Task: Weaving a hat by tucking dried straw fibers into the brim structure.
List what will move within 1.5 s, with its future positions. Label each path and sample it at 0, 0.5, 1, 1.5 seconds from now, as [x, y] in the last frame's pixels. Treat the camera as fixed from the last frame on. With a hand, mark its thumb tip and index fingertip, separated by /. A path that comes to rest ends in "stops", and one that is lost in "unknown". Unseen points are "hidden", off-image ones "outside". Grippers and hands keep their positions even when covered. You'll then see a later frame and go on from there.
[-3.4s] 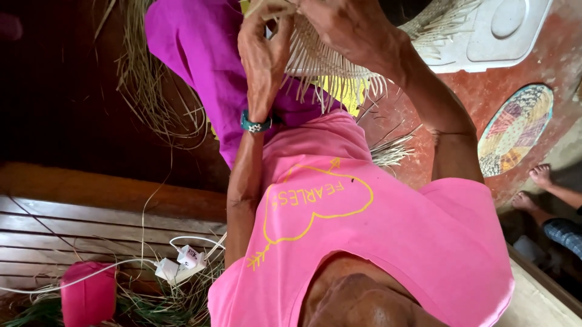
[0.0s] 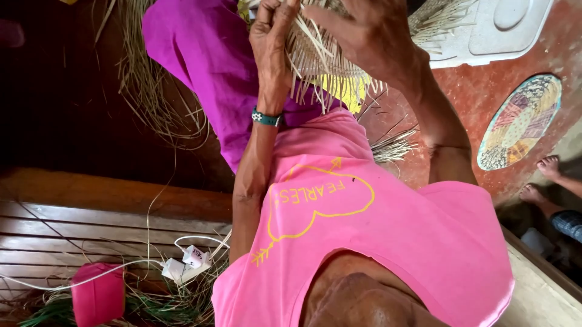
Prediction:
left hand: [293, 4]/[291, 5] [291, 12]/[287, 5] [284, 4]/[281, 15] [281, 4]/[283, 15]

